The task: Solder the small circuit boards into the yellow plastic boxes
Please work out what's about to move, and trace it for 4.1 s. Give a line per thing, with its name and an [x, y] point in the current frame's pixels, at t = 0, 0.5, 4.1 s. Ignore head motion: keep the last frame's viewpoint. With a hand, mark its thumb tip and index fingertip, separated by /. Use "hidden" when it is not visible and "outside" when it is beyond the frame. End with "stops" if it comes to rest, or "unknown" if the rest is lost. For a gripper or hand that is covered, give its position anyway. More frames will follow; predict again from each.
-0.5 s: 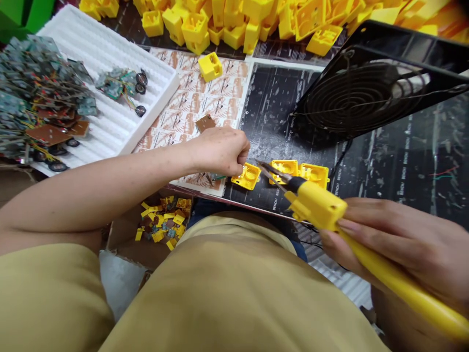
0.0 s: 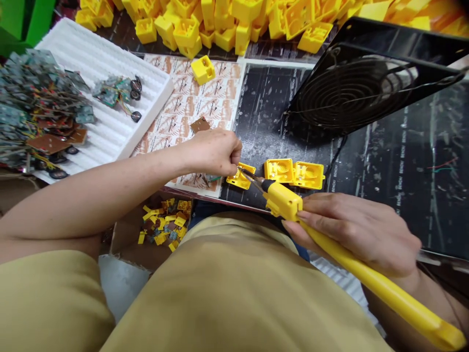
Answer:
yellow soldering gun: [284, 202] [340, 158] [301, 175]
yellow plastic box: [241, 176] [240, 176] [237, 187]
yellow plastic box: [279, 171] [279, 171] [241, 151]
left hand: [227, 169]/[229, 169] [228, 167]/[228, 164] [227, 153]/[227, 154]
right hand: [288, 224]/[300, 225] [301, 199]/[297, 182] [308, 194]/[311, 179]

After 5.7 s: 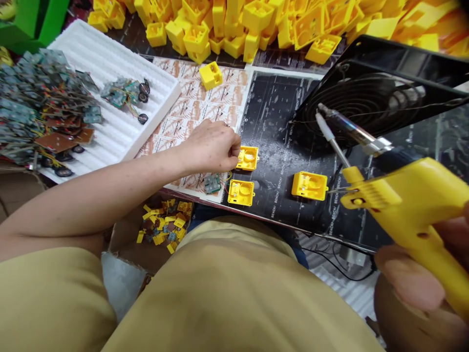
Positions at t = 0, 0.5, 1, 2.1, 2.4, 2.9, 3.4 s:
yellow soldering gun: hidden hidden [341, 168] [309, 163] [292, 158] [257, 156] [273, 152]
yellow plastic box: [309, 186] [309, 186] [304, 186] [278, 188] [265, 186] [245, 177] [259, 183]
yellow plastic box: [210, 75] [210, 75] [210, 75] [244, 166] [238, 177] [231, 176] [231, 176]
small brown circuit board: hidden hidden hidden hidden hidden [109, 75] [194, 162]
left hand: [232, 157]/[230, 160] [250, 181]/[258, 153] [211, 173]/[213, 164] [248, 177]/[247, 154] [235, 175]/[249, 151] [122, 56]/[121, 64] [210, 153]/[218, 142]

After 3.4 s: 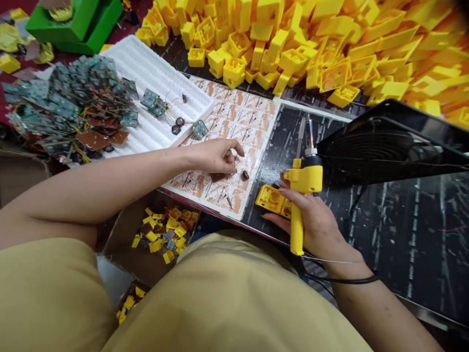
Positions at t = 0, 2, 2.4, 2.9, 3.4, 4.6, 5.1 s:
yellow soldering gun: [304, 180] [325, 250] [336, 248] [340, 236] [343, 240] [348, 236] [339, 198]
left hand: [236, 169]/[243, 160] [251, 196]/[247, 196] [252, 196]/[249, 196] [255, 191]/[250, 191] [253, 192]/[250, 195] [256, 194]/[252, 195] [256, 215]/[273, 190]
right hand: [269, 211]/[276, 188] [329, 274]/[342, 276] [341, 271]/[358, 275] [342, 249]/[362, 228] [345, 256]/[378, 240] [351, 253]/[369, 235] [300, 231]/[303, 217]

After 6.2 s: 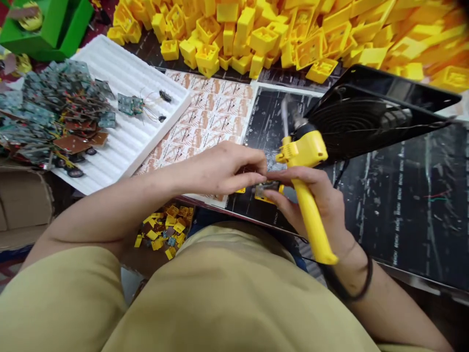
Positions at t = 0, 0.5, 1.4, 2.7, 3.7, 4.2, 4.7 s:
yellow soldering gun: [304, 152] [298, 159] [325, 164] [309, 226] [309, 231] [308, 234] [313, 234]
yellow plastic box: [268, 194] [267, 188] [273, 192] [253, 190] [255, 190] stops
small green circuit board: [268, 186] [257, 192] [263, 198] hidden hidden hidden hidden
left hand: [257, 179]/[259, 178] [246, 172]/[272, 160] [270, 181]/[248, 177] [239, 180]/[238, 181] [244, 178]/[241, 181] [243, 186]/[239, 191] [244, 186]/[239, 191]
right hand: [265, 196]/[280, 179] [262, 193]/[275, 182] [265, 212]/[292, 183] [311, 242]/[324, 244] unknown

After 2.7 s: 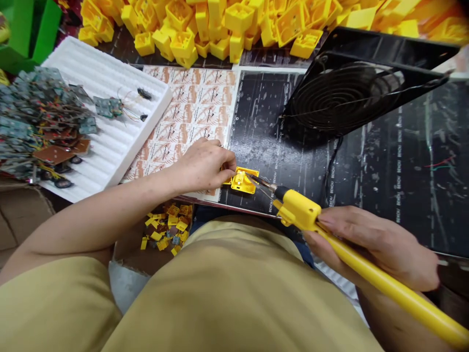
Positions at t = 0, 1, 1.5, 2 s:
left hand: [229, 172]/[228, 173] [232, 169]/[231, 172] [233, 178]/[230, 183] [233, 178]/[230, 183]

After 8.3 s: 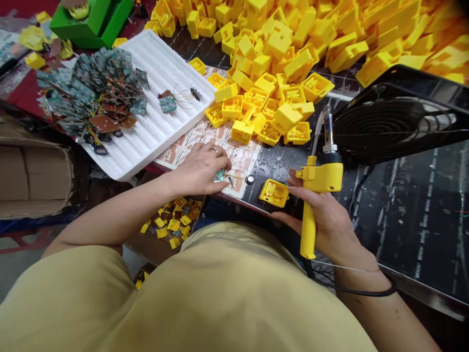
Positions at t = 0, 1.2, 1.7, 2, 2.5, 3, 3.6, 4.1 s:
yellow soldering gun: [321, 178] hidden hidden [323, 234] [324, 231] [335, 233] [324, 225] [320, 225]
left hand: [227, 181]/[227, 169] [239, 173]/[240, 174] [249, 186]/[251, 189] [247, 187]/[251, 190] [248, 188]/[250, 190] [250, 184]/[251, 187] [253, 179]/[255, 181] [254, 178]/[256, 180]

